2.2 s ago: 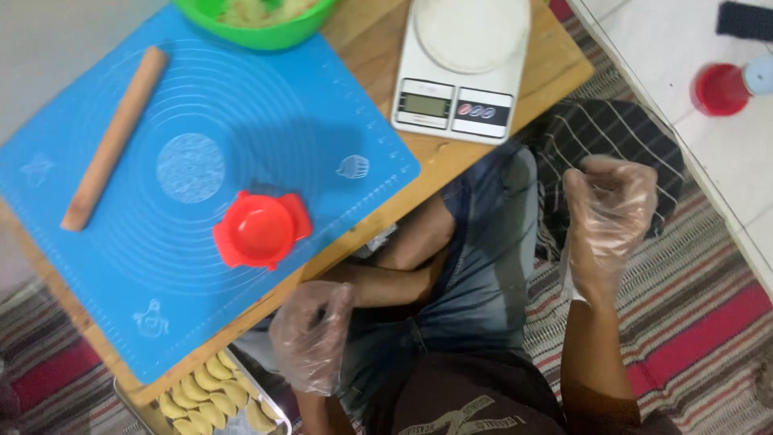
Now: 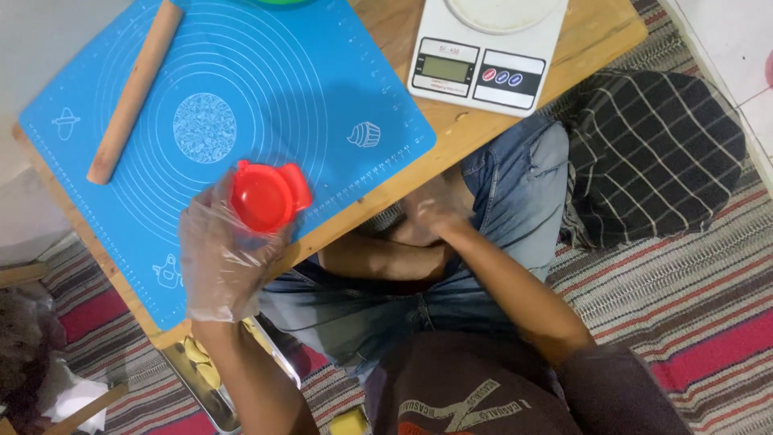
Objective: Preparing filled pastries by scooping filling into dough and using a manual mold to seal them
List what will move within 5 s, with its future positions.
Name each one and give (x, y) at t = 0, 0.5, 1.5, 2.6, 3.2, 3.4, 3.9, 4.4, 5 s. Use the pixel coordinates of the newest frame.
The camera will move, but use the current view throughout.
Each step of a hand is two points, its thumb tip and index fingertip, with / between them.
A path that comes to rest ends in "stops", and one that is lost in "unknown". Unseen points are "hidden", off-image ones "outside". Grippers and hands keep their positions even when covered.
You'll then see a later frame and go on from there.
red plastic pastry mold: (266, 197) (256, 197) (256, 197) (236, 204) (246, 205) (248, 209) (282, 233) (258, 234) (277, 236)
white paper tissue: hidden hidden (416, 239) (219, 174) (220, 216) (241, 216) (254, 243) (266, 311) (269, 234)
left hand: (302, 218)/(249, 162) (283, 235)/(196, 187) (316, 292)/(243, 237) (218, 235)/(158, 216) (264, 237)/(217, 210) (210, 239)/(205, 221) (227, 263)/(246, 237) (197, 251)/(233, 223) (224, 255)/(248, 235)
right hand: (421, 186)/(422, 182) (409, 193)/(397, 199) (444, 226)/(437, 215) (250, 173)/(216, 171) (220, 263)/(213, 185) (245, 265)/(240, 194) (256, 262)/(250, 224) (250, 313)/(246, 305) (285, 282)/(265, 238)

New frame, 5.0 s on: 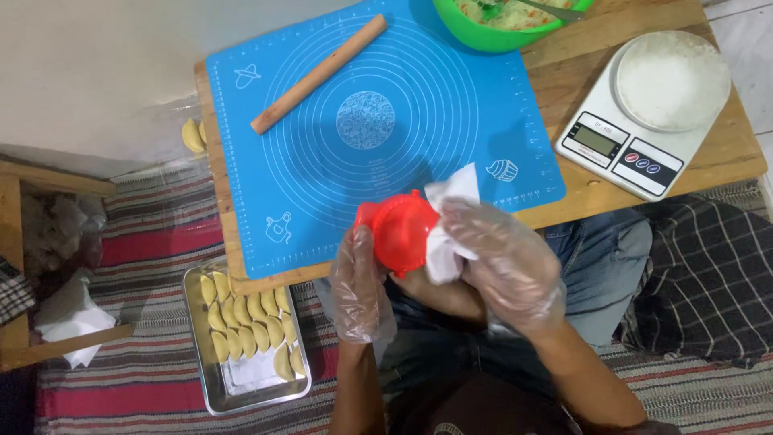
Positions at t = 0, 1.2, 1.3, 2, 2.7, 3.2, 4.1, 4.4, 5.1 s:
red plastic pastry mold: (401, 232) (374, 230) (357, 226) (310, 210) stops
wooden rolling pin: (319, 74) (319, 74) (319, 74) (323, 71) (397, 152) (449, 257) (463, 243) (438, 259) (414, 242)
white paper tissue: (449, 224) (403, 291) (421, 276) (454, 243) (468, 205) (500, 220) (483, 224) (477, 225) (503, 168)
left hand: (359, 231)/(373, 223) (342, 255)/(318, 213) (324, 230)/(294, 176) (276, 115)/(256, 95) (341, 208)/(339, 201) (395, 295)/(389, 317) (404, 301)/(399, 277) (396, 311)/(393, 328) (349, 298)/(358, 280)
right hand: (446, 268)/(445, 226) (407, 274)/(390, 282) (424, 295)/(414, 273) (460, 236)/(462, 233) (462, 236)/(468, 209) (469, 254)/(461, 211) (400, 276)/(442, 279) (462, 230)/(450, 216) (529, 190)/(503, 175)

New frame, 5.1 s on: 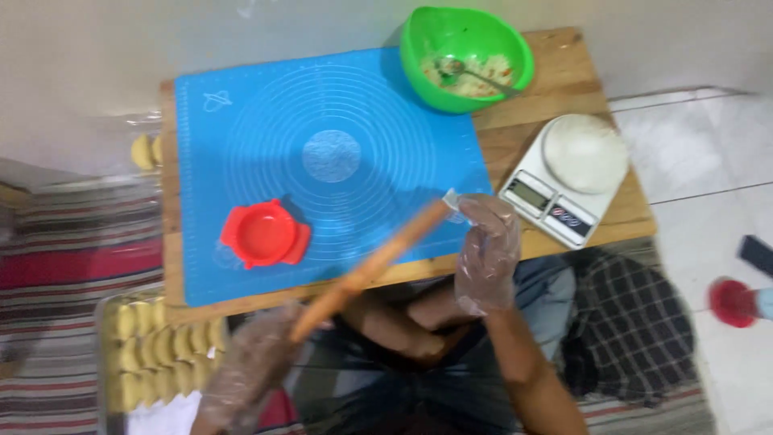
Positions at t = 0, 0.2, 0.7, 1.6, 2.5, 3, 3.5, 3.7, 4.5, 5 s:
red plastic pastry mold: (265, 234) (265, 234) (265, 234) (265, 234) (265, 234) (265, 234) (260, 231) (250, 217) (226, 177) (222, 184)
wooden rolling pin: (366, 272) (292, 188) (253, 125) (274, 126) (245, 124) (233, 141) (228, 137) (234, 133) (212, 118) (210, 123)
white paper tissue: (453, 203) (458, 213) (470, 223) (414, 188) (380, 187) (363, 176) (313, 64) (302, 109) (279, 145) (304, 83)
left hand: (295, 327)/(305, 308) (251, 259)/(270, 265) (231, 166)/(227, 169) (280, 204)/(263, 179) (219, 169)/(215, 166) (214, 183)/(204, 170) (257, 214)/(233, 197) (239, 197)/(235, 190) (208, 161)/(200, 157) (200, 163)/(198, 159)
right hand: (474, 225)/(452, 209) (477, 227)/(467, 219) (489, 222)/(469, 219) (437, 184)/(435, 185) (365, 197)/(373, 197) (369, 179)/(365, 175) (330, 56)/(326, 35) (319, 120)/(326, 95) (287, 179)/(277, 156) (314, 95)/(308, 94)

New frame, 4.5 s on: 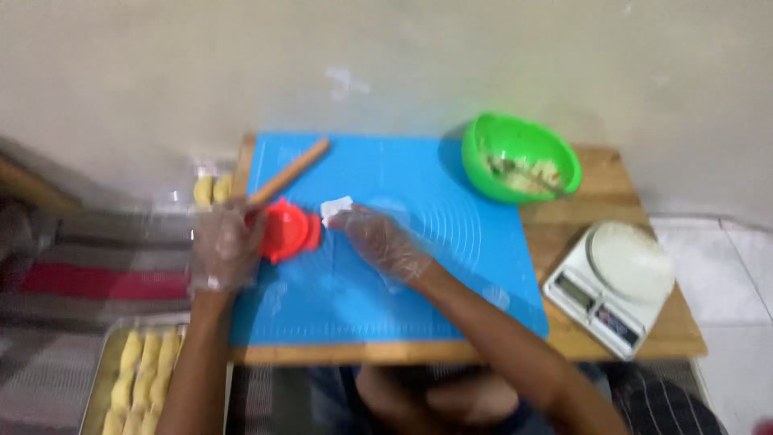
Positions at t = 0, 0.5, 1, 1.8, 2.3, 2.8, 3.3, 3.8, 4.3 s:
white paper tissue: (337, 210) (373, 162) (352, 340) (376, 405) (408, 407) (417, 339) (429, 305) (430, 325) (438, 299)
right hand: (339, 241)/(332, 219) (379, 173)/(374, 171) (389, 335)/(358, 331) (402, 385)/(388, 384) (427, 384)/(409, 381) (508, 384)/(441, 321) (452, 329)/(442, 323) (454, 373)/(432, 386) (455, 289)/(446, 281)

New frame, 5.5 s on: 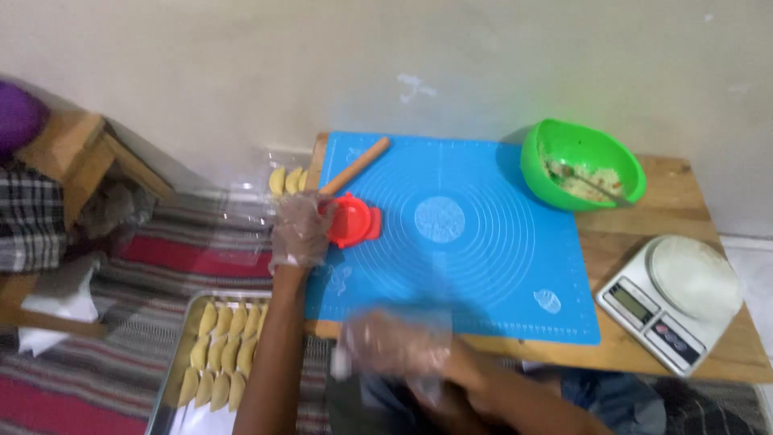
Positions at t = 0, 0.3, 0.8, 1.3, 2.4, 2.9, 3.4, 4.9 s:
white paper tissue: (343, 359) (343, 259) (397, 207) (397, 231) (475, 206) (513, 288) (516, 284) (508, 168)
green bowl of filling: (581, 166) (581, 166) (581, 166) (581, 166) (581, 166) (581, 166) (568, 169) (667, 189)
right hand: (330, 347)/(330, 342) (359, 267)/(354, 272) (404, 208)/(395, 215) (427, 205)/(415, 209) (484, 225)/(486, 221) (565, 297)/(553, 299) (662, 173)/(670, 171) (528, 174)/(523, 157)

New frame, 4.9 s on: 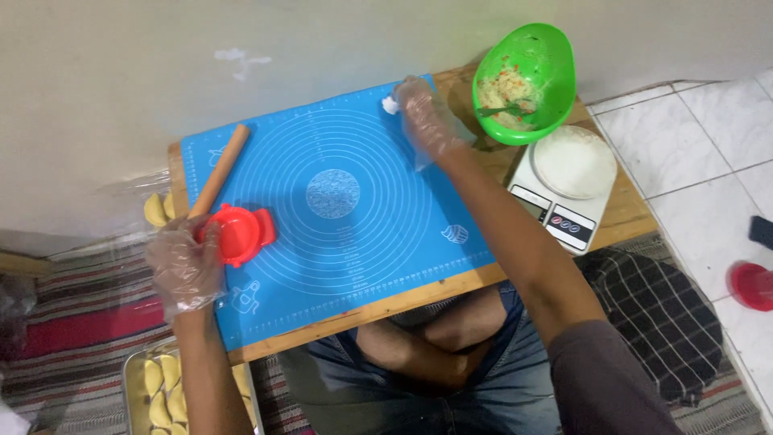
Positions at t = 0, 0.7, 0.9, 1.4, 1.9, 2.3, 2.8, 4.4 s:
white paper tissue: (391, 104) (408, 137) (429, 245) (406, 149) (410, 139) (449, 251) (429, 168) (490, 261)
right hand: (404, 107)/(392, 92) (421, 128)/(407, 137) (423, 221)/(425, 222) (421, 142)/(409, 151) (436, 130)/(427, 138) (439, 218)/(441, 220) (453, 164)/(439, 168) (535, 274)/(523, 272)

